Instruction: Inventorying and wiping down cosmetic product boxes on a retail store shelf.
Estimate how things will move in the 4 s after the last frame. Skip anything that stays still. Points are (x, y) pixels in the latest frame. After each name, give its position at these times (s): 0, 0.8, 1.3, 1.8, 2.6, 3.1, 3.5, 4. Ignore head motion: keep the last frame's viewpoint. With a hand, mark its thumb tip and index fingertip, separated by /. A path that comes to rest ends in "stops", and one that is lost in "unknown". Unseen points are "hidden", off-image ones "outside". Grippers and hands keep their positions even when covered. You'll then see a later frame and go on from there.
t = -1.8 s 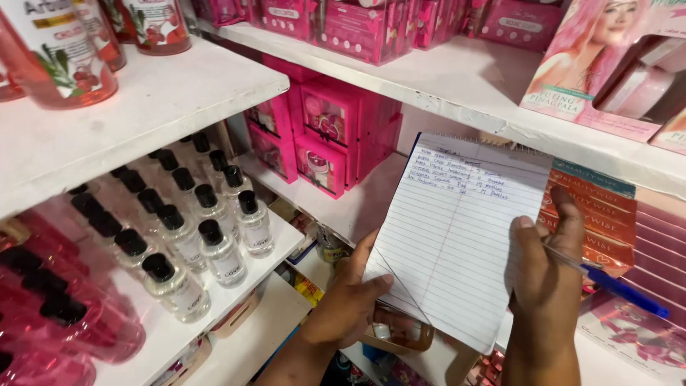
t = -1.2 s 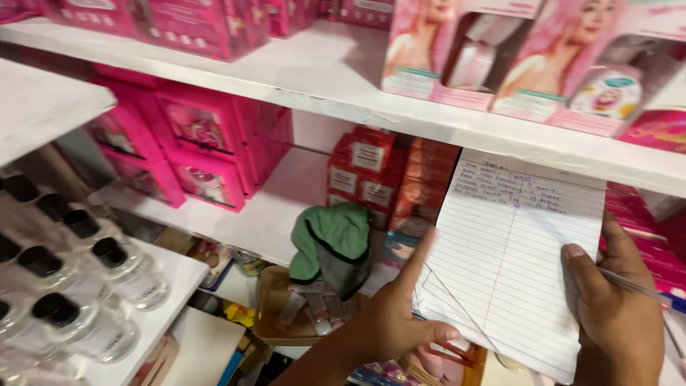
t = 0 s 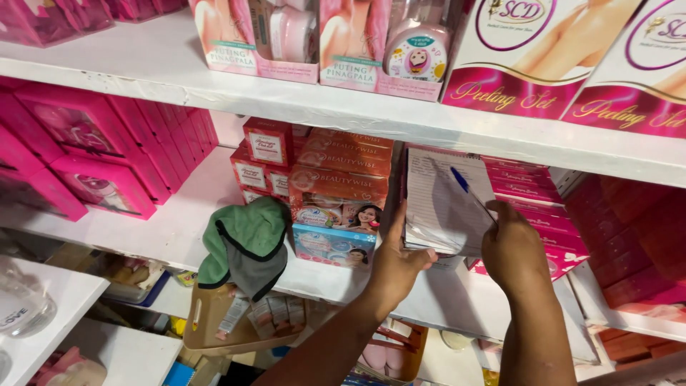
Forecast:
lined notepad: (448, 202) (433, 208) stops
blue ballpoint pen: (472, 193) (400, 210) stops
green cleaning cloth: (247, 247) (247, 247) (219, 210) (223, 240) (298, 241) (200, 204) (196, 218) (207, 223)
small red box: (267, 140) (267, 140) (267, 140) (267, 140) (236, 134) (205, 163) (181, 186) (152, 214)
left hand: (432, 252)/(404, 205) (227, 210)/(233, 205) (135, 197)/(154, 194) (184, 187)/(192, 185) (245, 146)/(222, 110) (152, 199)/(185, 184) (140, 211)/(172, 198) (161, 214)/(170, 200)
right hand: (495, 226)/(492, 205) (257, 238)/(260, 213) (161, 245)/(183, 205) (202, 282)/(179, 236) (268, 252)/(274, 244) (165, 211)/(199, 174) (164, 223)/(189, 189) (171, 231)/(202, 204)

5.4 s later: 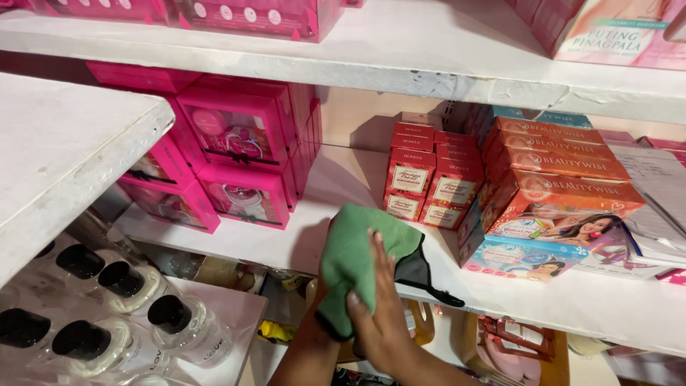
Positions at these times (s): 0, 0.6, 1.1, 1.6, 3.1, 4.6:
green cleaning cloth: (362, 257) (431, 232) (403, 255) (428, 258) (410, 237) (395, 265)
small red box: hidden (364, 242) (333, 206) (340, 202) stops
small red box: (411, 175) (411, 175) (411, 175) (411, 175) (381, 237) hidden
left hand: (346, 231)/(367, 218) (360, 233)/(355, 221) (328, 222)/(311, 187) (380, 203)/(365, 177) (362, 230)/(380, 204) (368, 231)/(396, 228)
right hand: (353, 295)/(361, 246) (436, 222)/(445, 210) (405, 260)/(415, 238) (441, 250)/(439, 235) (415, 237)/(429, 203) (395, 268)/(429, 225)

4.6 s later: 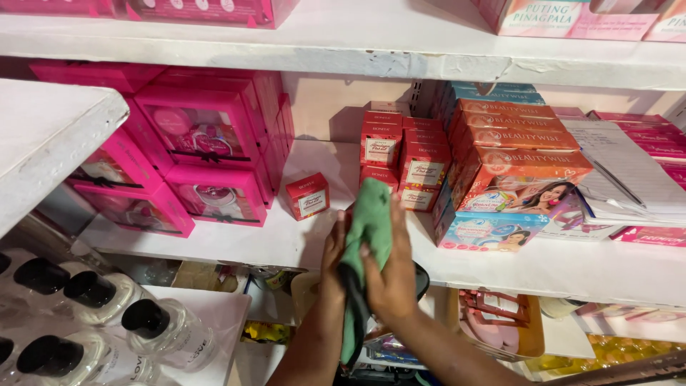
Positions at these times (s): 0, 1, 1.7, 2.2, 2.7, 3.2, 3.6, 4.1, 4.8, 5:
green cleaning cloth: (368, 241) (414, 233) (440, 224) (466, 229) (409, 221) (382, 236) (404, 226) (406, 245) (402, 239) (382, 251)
small red box: (377, 177) (377, 177) (377, 177) (385, 187) (371, 217) (375, 227) (378, 236) (380, 240) (377, 239) (363, 231)
left hand: (341, 213)/(369, 209) (322, 225)/(275, 191) (351, 210)/(323, 175) (389, 207)/(359, 177) (378, 220)/(368, 214) (350, 223)/(380, 218) (356, 224)/(373, 210) (354, 215)/(369, 207) (352, 213)/(371, 212) (344, 214)/(362, 212)
right hand: (367, 245)/(397, 200) (429, 213)/(439, 189) (463, 204)/(479, 183) (485, 214)/(500, 192) (408, 238)/(425, 198) (381, 256)/(389, 212) (398, 234)/(400, 218) (407, 228)/(394, 224) (395, 228)/(405, 211) (375, 262)/(397, 224)

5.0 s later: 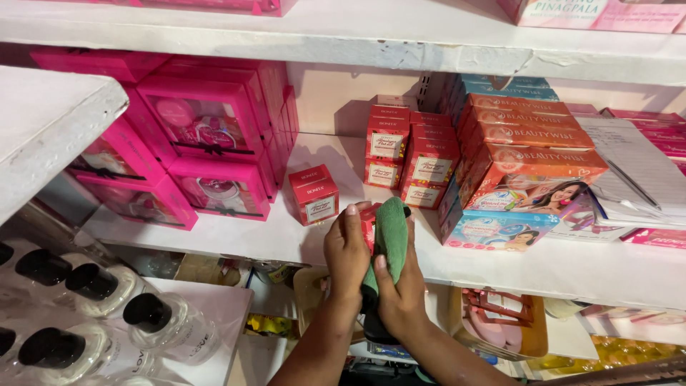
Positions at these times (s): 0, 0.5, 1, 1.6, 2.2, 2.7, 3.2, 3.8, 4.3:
green cleaning cloth: (388, 247) (413, 239) (415, 238) (410, 231) (432, 228) (456, 233) (406, 242) (437, 273) (446, 272)
small red box: (369, 226) (383, 217) (306, 166) (310, 154) (318, 157) stops
small red box: (387, 140) (387, 140) (387, 140) (387, 140) (387, 140) (400, 136) (399, 186) (410, 224) (406, 237)
left hand: (350, 209)/(368, 207) (396, 232)/(370, 206) (299, 168)/(281, 150) (304, 163)/(281, 137) (387, 159)/(373, 123) (396, 150)/(378, 128) (374, 195)/(381, 179) (401, 236)/(410, 217) (416, 237)/(403, 215)
right hand: (381, 257)/(403, 220) (412, 208)/(425, 190) (417, 207)/(428, 184) (410, 204)/(420, 181) (442, 201)/(447, 180) (469, 216)/(471, 194) (403, 259)/(430, 206) (432, 288)/(462, 238) (447, 276)/(466, 232)

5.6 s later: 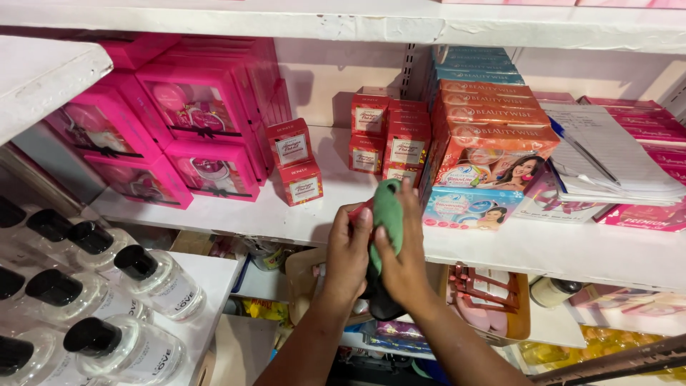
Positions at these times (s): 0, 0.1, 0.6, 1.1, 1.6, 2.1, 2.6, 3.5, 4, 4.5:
green cleaning cloth: (386, 231) (396, 230) (401, 235) (372, 228) (368, 229) (386, 228) (435, 248) (399, 236) (396, 243) (434, 259)
small red box: (361, 213) (371, 221) (333, 184) (291, 157) (293, 157) (300, 157) stops
small red box: (407, 147) (407, 147) (407, 147) (407, 147) (407, 147) (407, 147) (407, 147) (388, 193) (382, 204) (409, 234)
left hand: (364, 212)/(371, 211) (367, 214)/(374, 212) (324, 190)/(309, 166) (278, 163)/(260, 146) (297, 165)/(270, 143) (312, 170)/(272, 143) (420, 171)/(389, 139) (369, 200)/(393, 181) (376, 206)/(395, 189) (377, 208)/(392, 212)
right hand: (381, 229)/(400, 191) (392, 213)/(404, 188) (402, 209)/(413, 192) (370, 235)/(378, 205) (367, 239)/(372, 207) (381, 224)/(391, 207) (441, 227)/(448, 209) (400, 238)/(421, 191) (389, 249)/(421, 204) (457, 213)/(422, 203)

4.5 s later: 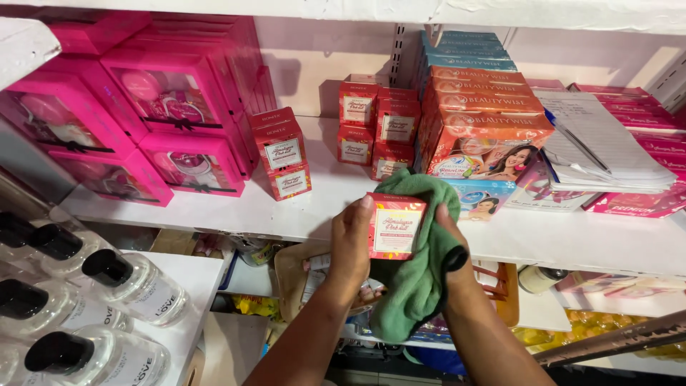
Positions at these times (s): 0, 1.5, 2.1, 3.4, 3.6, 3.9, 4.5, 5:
green cleaning cloth: (421, 252) (380, 240) (389, 235) (423, 239) (471, 242) (447, 241) (454, 248) (476, 265)
small red box: (396, 226) (290, 189) (298, 191) stops
small red box: (392, 163) (392, 163) (392, 163) (421, 191) (444, 212) (439, 192) (441, 190) (466, 237)
left hand: (362, 201)/(378, 205) (292, 205)/(268, 177) (356, 202)/(342, 180) (416, 208)/(413, 179) (424, 213)/(439, 182) (430, 209)/(440, 176) (427, 197)/(436, 172) (451, 219)/(448, 198)
right hand: (444, 205)/(408, 195) (369, 218)/(382, 209) (398, 214)/(399, 201) (420, 249)/(461, 192) (488, 209)/(523, 168) (429, 252)/(474, 194) (451, 257)/(469, 201) (507, 234)/(467, 211)

